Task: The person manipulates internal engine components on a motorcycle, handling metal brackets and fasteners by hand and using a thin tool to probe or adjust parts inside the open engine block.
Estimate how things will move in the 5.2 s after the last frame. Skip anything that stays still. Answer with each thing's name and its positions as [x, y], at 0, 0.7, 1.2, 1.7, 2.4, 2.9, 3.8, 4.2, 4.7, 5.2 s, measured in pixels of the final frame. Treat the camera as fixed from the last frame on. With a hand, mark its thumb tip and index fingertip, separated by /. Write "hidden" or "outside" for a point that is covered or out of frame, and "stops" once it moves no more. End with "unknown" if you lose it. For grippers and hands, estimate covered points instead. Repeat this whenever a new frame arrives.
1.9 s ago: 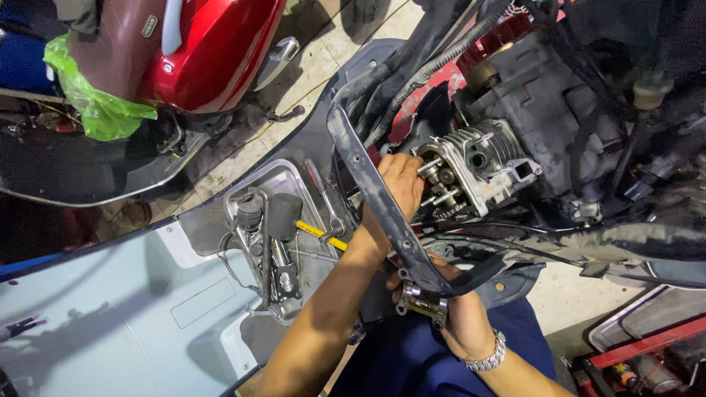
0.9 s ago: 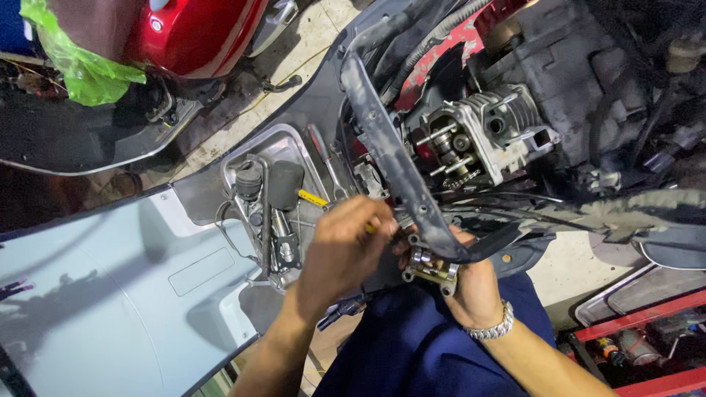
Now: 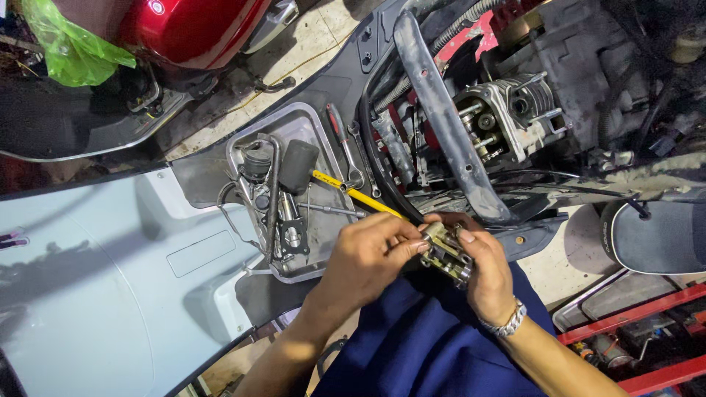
brass-colored rocker arm bracket: [447, 253] [436, 234] [394, 203] [421, 198] [427, 192] [426, 193] [426, 178] [438, 143] [438, 149] [437, 150]
left hand: [423, 240]/[412, 236] [417, 244]/[415, 217] [389, 213]/[377, 192] [413, 226]/[385, 195] [400, 216]/[381, 184] [398, 215]/[381, 185] [436, 201]/[409, 151] [436, 177]/[427, 127] [435, 180]/[434, 123] [437, 182]/[428, 127]
right hand: [466, 236]/[434, 222] [461, 186]/[416, 177] [434, 209]/[417, 191] [469, 194]/[424, 185] [479, 182]/[429, 175] [477, 182]/[432, 173] [462, 194]/[451, 175] [434, 232]/[464, 167] [430, 222]/[462, 151] [426, 226]/[454, 151]

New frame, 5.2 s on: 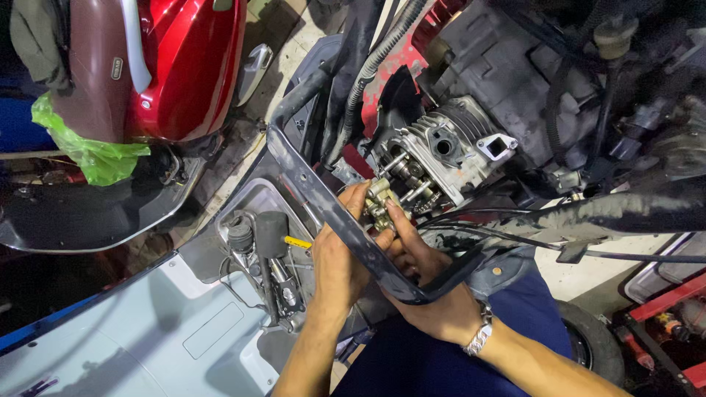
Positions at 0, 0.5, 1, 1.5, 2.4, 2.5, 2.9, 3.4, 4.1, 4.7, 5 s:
brass-colored rocker arm bracket: [378, 203] [386, 195] [381, 192] [381, 193] [379, 190] [380, 189] [389, 186] [396, 182] stops
left hand: [389, 233]/[362, 184] [392, 224]/[366, 174] [392, 223]/[358, 182] [391, 219]/[355, 184] [384, 216]/[353, 181] [384, 211]/[353, 181] [394, 211]/[367, 172] [399, 209]/[373, 168] [395, 206]/[374, 169] [400, 207]/[378, 167] [403, 208]/[377, 166]
right hand: [383, 282]/[395, 201] [382, 277]/[396, 194] [384, 281]/[386, 195] [384, 280]/[385, 199] [375, 285]/[385, 201] [377, 286]/[384, 205] [378, 286]/[383, 207] [379, 276]/[376, 221] [387, 275]/[388, 221] [383, 275]/[385, 219] [380, 271]/[381, 218]

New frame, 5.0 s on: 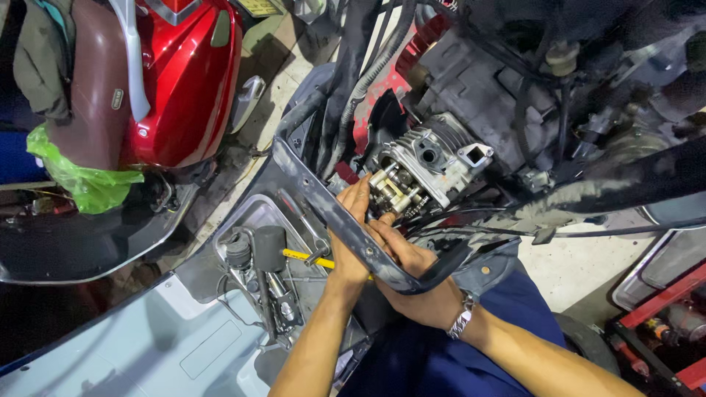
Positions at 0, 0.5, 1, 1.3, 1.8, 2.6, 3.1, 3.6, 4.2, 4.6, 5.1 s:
brass-colored rocker arm bracket: [389, 192] [385, 188] [383, 188] [381, 188] [370, 184] [371, 193] [376, 193] [368, 190] [373, 195] [381, 198] [381, 200]
left hand: [392, 215]/[367, 177] [371, 199]/[361, 179] [352, 192]/[364, 183] [349, 191]/[363, 179] [353, 192]/[366, 181] [393, 219]/[346, 187] [398, 219]/[349, 182] [379, 208]/[379, 202] [359, 192]/[360, 203] [362, 166]/[366, 169] [367, 179]/[373, 176]
right hand: [374, 272]/[373, 221] [418, 342]/[390, 318] [378, 199]/[366, 155] [424, 195]/[422, 169] [376, 199]/[382, 164] [408, 211]/[407, 168] [407, 204]/[405, 179] [400, 210]/[408, 185] [395, 214]/[412, 178] stops

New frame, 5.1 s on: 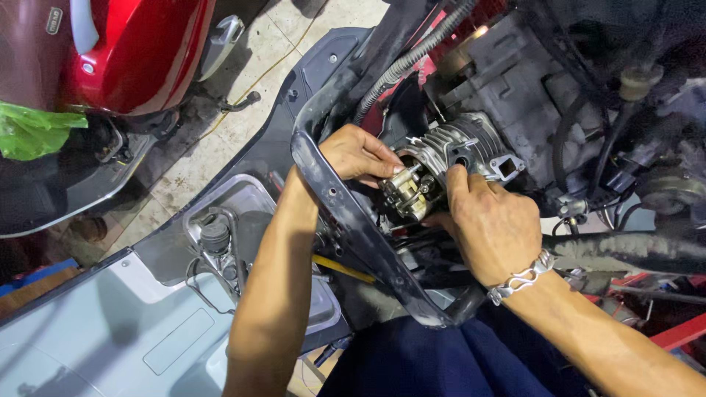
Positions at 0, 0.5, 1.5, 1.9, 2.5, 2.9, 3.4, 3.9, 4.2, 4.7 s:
brass-colored rocker arm bracket: [407, 192] [415, 186] [417, 180] [414, 170] [400, 174] [407, 181] [412, 187] [412, 194] [418, 197] [420, 201]
left hand: [396, 167]/[399, 163] [403, 167]/[394, 158] [419, 187]/[393, 169] [418, 175]/[388, 158] [405, 174]/[392, 161] [411, 183]/[411, 178] [407, 200]/[409, 189] [433, 221]/[426, 204] [439, 224]/[426, 205] [392, 208]/[398, 198]
right hand: [431, 220]/[461, 185] [433, 219]/[451, 148] [435, 193]/[450, 142] [439, 195]/[453, 145] [437, 206]/[441, 148] [429, 217]/[425, 141] [440, 324]/[447, 298] [433, 320]/[435, 282] [435, 305]/[451, 232] [420, 291]/[452, 221]

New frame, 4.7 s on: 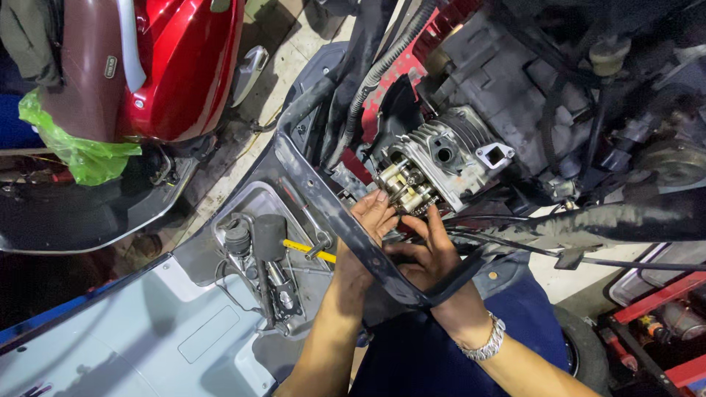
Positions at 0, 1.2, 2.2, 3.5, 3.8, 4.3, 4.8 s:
brass-colored rocker arm bracket: [404, 189] [404, 187] [406, 191] [403, 193] [408, 194] [388, 207] [353, 268]
left hand: [379, 197]/[388, 190] [386, 191]/[378, 187] [387, 172]/[393, 190] [380, 176]/[376, 192] [385, 175]/[380, 195] [366, 195]/[379, 195] [338, 259]/[331, 241]
right hand: [405, 274]/[433, 205] [404, 273]/[423, 209] [410, 241]/[415, 209] [435, 200]/[403, 199] [419, 201]/[400, 203] [399, 222]/[385, 226] [368, 292]/[355, 275]

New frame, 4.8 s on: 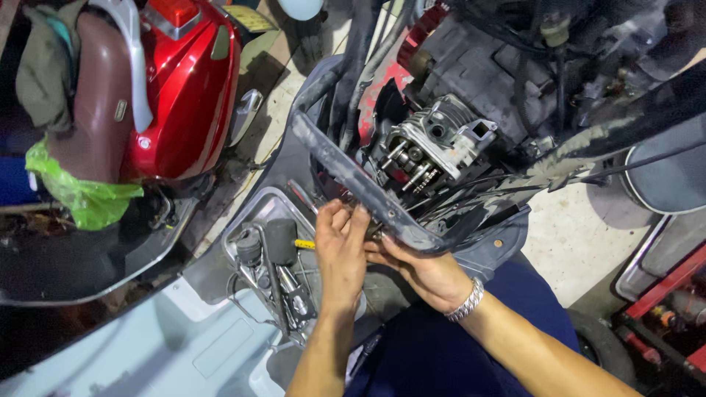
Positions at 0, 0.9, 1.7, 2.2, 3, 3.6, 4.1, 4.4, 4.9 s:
brass-colored rocker arm bracket: [370, 228] [303, 273] [286, 348] [286, 348] [286, 348] [286, 348] [286, 348] hidden hidden
thin metal probe tool: hidden hidden hidden hidden hidden hidden outside [420, 382] outside
left hand: [359, 210]/[349, 202] [319, 267]/[286, 263] outside outside [352, 286]/[338, 286] [383, 321]/[378, 319] outside outside/[424, 394] outside
right hand: [387, 240]/[373, 229] [369, 318]/[362, 304] [406, 342]/[399, 328] [415, 382]/[405, 370] [415, 331]/[409, 316] [396, 323]/[414, 331] [454, 317]/[452, 316] [437, 329]/[435, 328] outside

